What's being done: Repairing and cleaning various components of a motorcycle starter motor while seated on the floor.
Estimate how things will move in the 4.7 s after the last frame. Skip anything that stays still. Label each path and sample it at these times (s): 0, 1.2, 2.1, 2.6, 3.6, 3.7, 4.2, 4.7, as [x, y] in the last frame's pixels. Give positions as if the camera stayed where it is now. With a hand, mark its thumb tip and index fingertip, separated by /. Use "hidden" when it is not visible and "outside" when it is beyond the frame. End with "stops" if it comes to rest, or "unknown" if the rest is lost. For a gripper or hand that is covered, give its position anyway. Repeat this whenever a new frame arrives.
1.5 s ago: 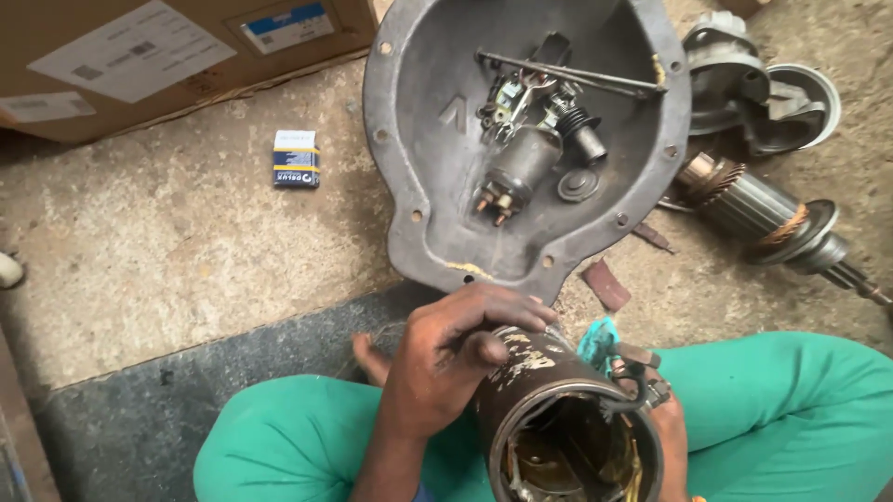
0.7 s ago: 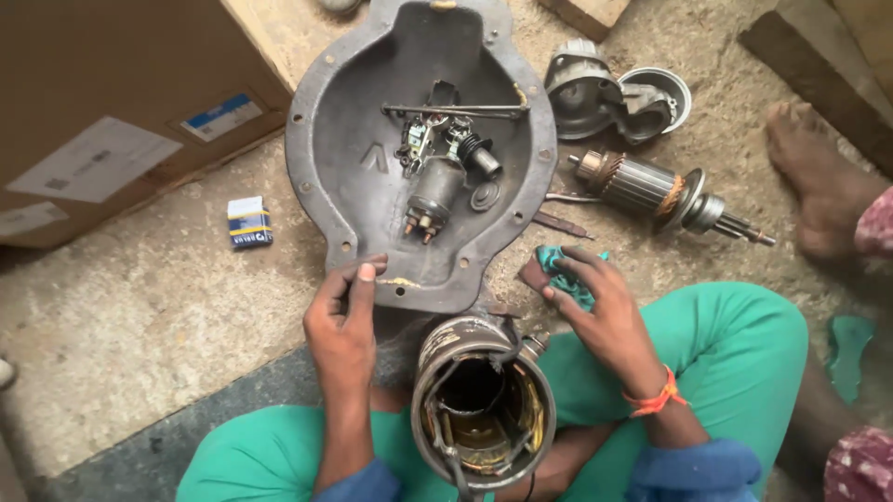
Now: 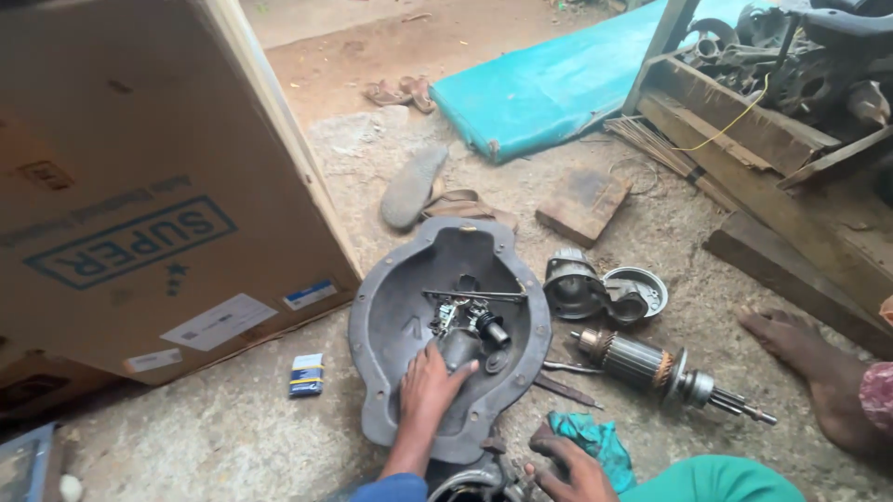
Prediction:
black cylindrical starter motor housing: [472, 488] outside outside [383, 412] [395, 354] stops
grey metal starter solenoid: [456, 350] [421, 324] [322, 362] [334, 353] [315, 394] [316, 397] [331, 402] [383, 401]
teal cleaning rag: [593, 443] [593, 443] [593, 443] [593, 443] [593, 443] [593, 443] [569, 432] [347, 357]
left hand: [472, 363]/[430, 338] [395, 325]/[413, 334] [290, 378]/[316, 360] [307, 371]/[335, 358] [307, 387]/[290, 342] [305, 391]/[271, 345] [272, 391]/[336, 356] [338, 382]/[361, 371]
right hand: [533, 470]/[536, 441] [550, 469]/[551, 450] outside [483, 322]/[505, 335] [424, 312]/[442, 297] [451, 324]/[462, 299] [563, 432]/[564, 413] [352, 398]/[345, 387]

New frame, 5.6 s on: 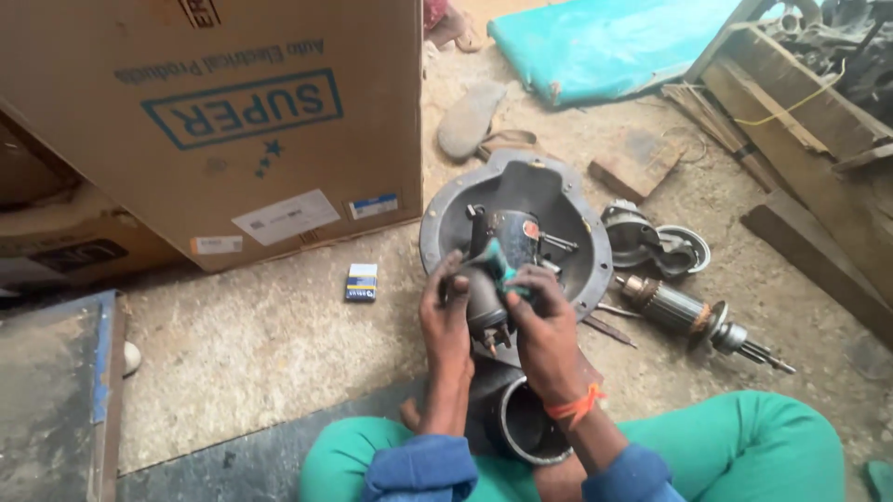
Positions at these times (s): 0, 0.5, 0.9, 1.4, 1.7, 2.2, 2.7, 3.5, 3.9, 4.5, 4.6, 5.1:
grey metal starter solenoid: [480, 297] [483, 321] [481, 319] [480, 311] [497, 323] [504, 325] [508, 318] [519, 319] [515, 331] [517, 316] [518, 318] [539, 349]
teal cleaning rag: [500, 268] [509, 288] [495, 278] [510, 291] [479, 302] [514, 297] [574, 311] [541, 302] [527, 321] [626, 309] [596, 306] [539, 329]
left hand: [466, 282]/[456, 254] [461, 291]/[467, 276] [476, 290]/[471, 274] [509, 322]/[472, 255] [530, 333]/[515, 265] [524, 347]/[476, 243] [522, 347]/[484, 239] [542, 346]/[506, 246] [542, 348]/[509, 246] [532, 350]/[502, 247] [534, 352]/[505, 250] [557, 372]/[545, 275]
right hand: [509, 294]/[510, 282] [507, 313]/[503, 302] [510, 311]/[509, 303] [527, 316]/[526, 306] [519, 337]/[508, 316] [519, 306]/[523, 290] [581, 321]/[593, 286] [567, 336]/[587, 288] [576, 317]/[571, 300] [705, 301]/[687, 299] [660, 313]/[658, 303] [552, 393]/[548, 366]

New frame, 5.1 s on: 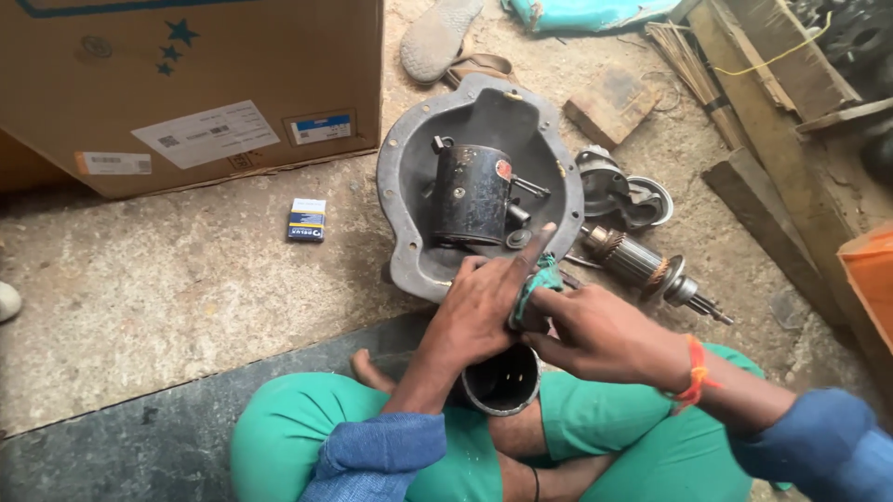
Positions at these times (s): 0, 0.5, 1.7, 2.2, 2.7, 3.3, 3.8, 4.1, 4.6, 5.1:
grey metal starter solenoid: [522, 304] [516, 290] [498, 311] [510, 320] [517, 326] [525, 333] [508, 298] [497, 278] [534, 287] [560, 309]
teal cleaning rag: [539, 286] [547, 297] [508, 312] [539, 302] [512, 334] [560, 305] [571, 317] [623, 281] [582, 300] [627, 260]
left hand: [537, 328]/[537, 224] [522, 315]/[523, 211] [494, 308]/[537, 232] [512, 332]/[545, 244] [522, 294]/[556, 236] [516, 345]/[561, 252] [528, 305]/[570, 250] [498, 304]/[512, 217] [544, 325]/[532, 216] [577, 363]/[566, 255]
right hand: [535, 352]/[532, 323] [567, 296]/[558, 279] [555, 394]/[535, 374] [564, 395]/[535, 373] [571, 376]/[533, 372] [599, 357]/[605, 342] [551, 326]/[526, 316] [655, 283]/[655, 270] [578, 309]/[592, 283] [547, 350]/[540, 292]

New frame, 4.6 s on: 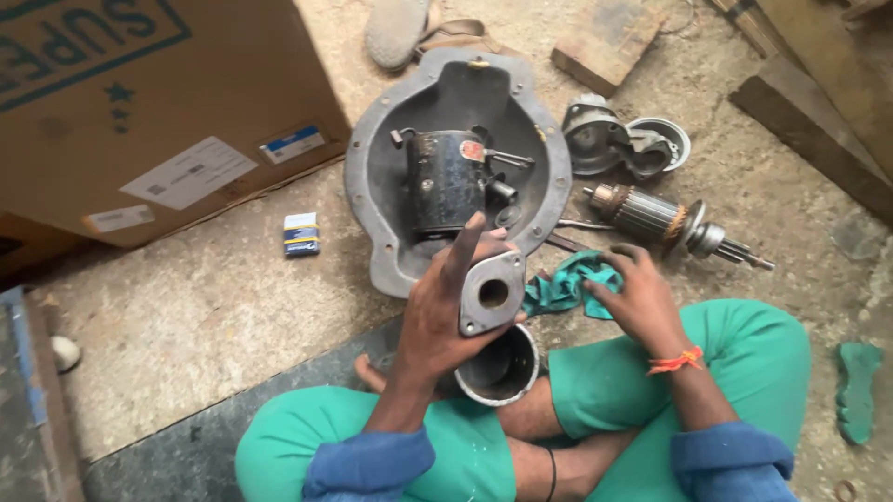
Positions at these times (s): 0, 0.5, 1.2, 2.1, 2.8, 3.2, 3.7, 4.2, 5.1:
black cylindrical starter motor housing: [446, 181] [446, 181] [446, 181] [446, 181] [446, 181] [444, 202] [435, 216] [453, 326] [457, 369]
grey metal starter solenoid: [488, 291] [532, 304] [597, 272] [646, 273] [658, 278] stops
teal cleaning rag: [572, 284] [589, 249] [589, 249] [589, 249] [579, 274] [651, 215] [665, 209] [662, 248] [727, 298]
left hand: [522, 322]/[473, 216] [563, 359]/[531, 246] [486, 251]/[448, 200] [455, 243]/[430, 208] [432, 240]/[407, 209] [470, 145]/[439, 131] [453, 149]/[422, 170] [449, 230]/[437, 253] [455, 299]/[452, 320]
right hand: [587, 285]/[601, 255] [544, 341]/[535, 277] [584, 301]/[609, 272] [655, 276]/[662, 244] [569, 279]/[567, 270] [577, 257]/[585, 247] [565, 256]/[575, 250] [559, 257]/[566, 248] [603, 294]/[602, 282]

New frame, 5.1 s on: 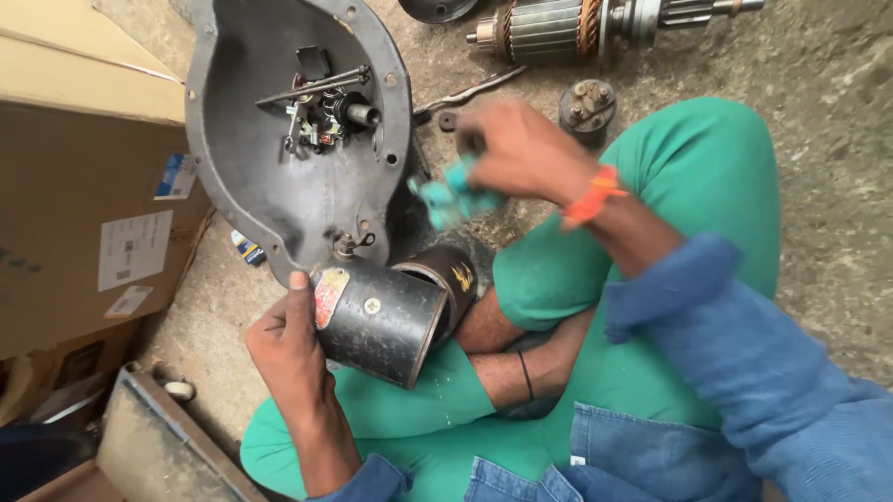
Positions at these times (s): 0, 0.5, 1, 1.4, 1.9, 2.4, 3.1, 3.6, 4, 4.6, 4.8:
black cylindrical starter motor housing: [377, 321] [378, 311] [377, 307] [380, 313] [378, 310] [381, 308] [388, 305] [380, 304] stops
teal cleaning rag: [455, 195] [468, 276] [433, 309] [435, 306] [405, 381] hidden hidden [396, 365] [405, 354] [419, 338] [423, 333]
left hand: [295, 284]/[322, 295] [285, 258]/[317, 289] [291, 255]/[316, 280] [292, 258]/[316, 281] [288, 253]/[317, 288] [291, 251]/[318, 277] [277, 254]/[303, 266] [296, 251]/[310, 263] [300, 255]/[316, 270] [293, 263]/[312, 292] [289, 265]/[311, 293]
right hand: [477, 179]/[477, 161] [442, 368]/[421, 347] [430, 373]/[381, 334] [460, 366]/[424, 352] [461, 333]/[451, 308] [428, 321]/[406, 308] [435, 306]/[410, 291] [433, 341]/[410, 304] [423, 287]/[393, 287] [420, 284]/[390, 284] [440, 316]/[413, 291]

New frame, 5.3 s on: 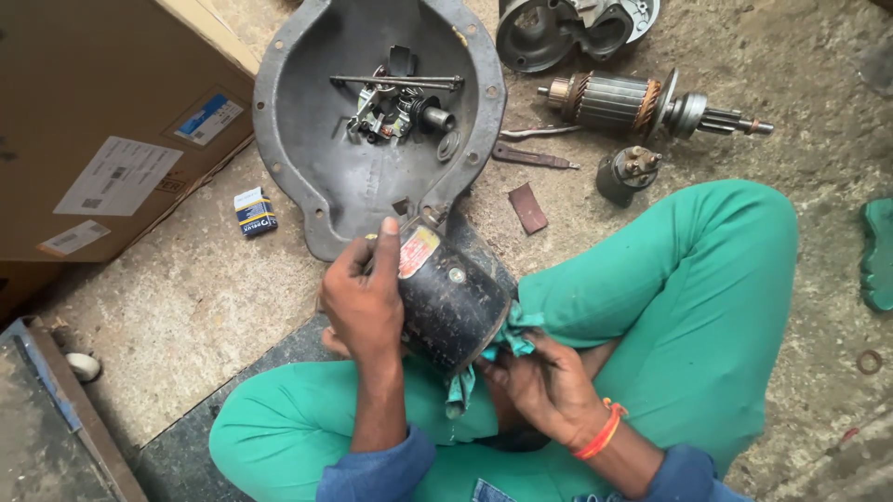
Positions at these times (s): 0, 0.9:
teal cleaning rag: [495, 351] [458, 394]
left hand: [390, 223]/[389, 258] [471, 199]/[451, 195]
right hand: [529, 331]/[506, 324] [473, 411]/[471, 378]

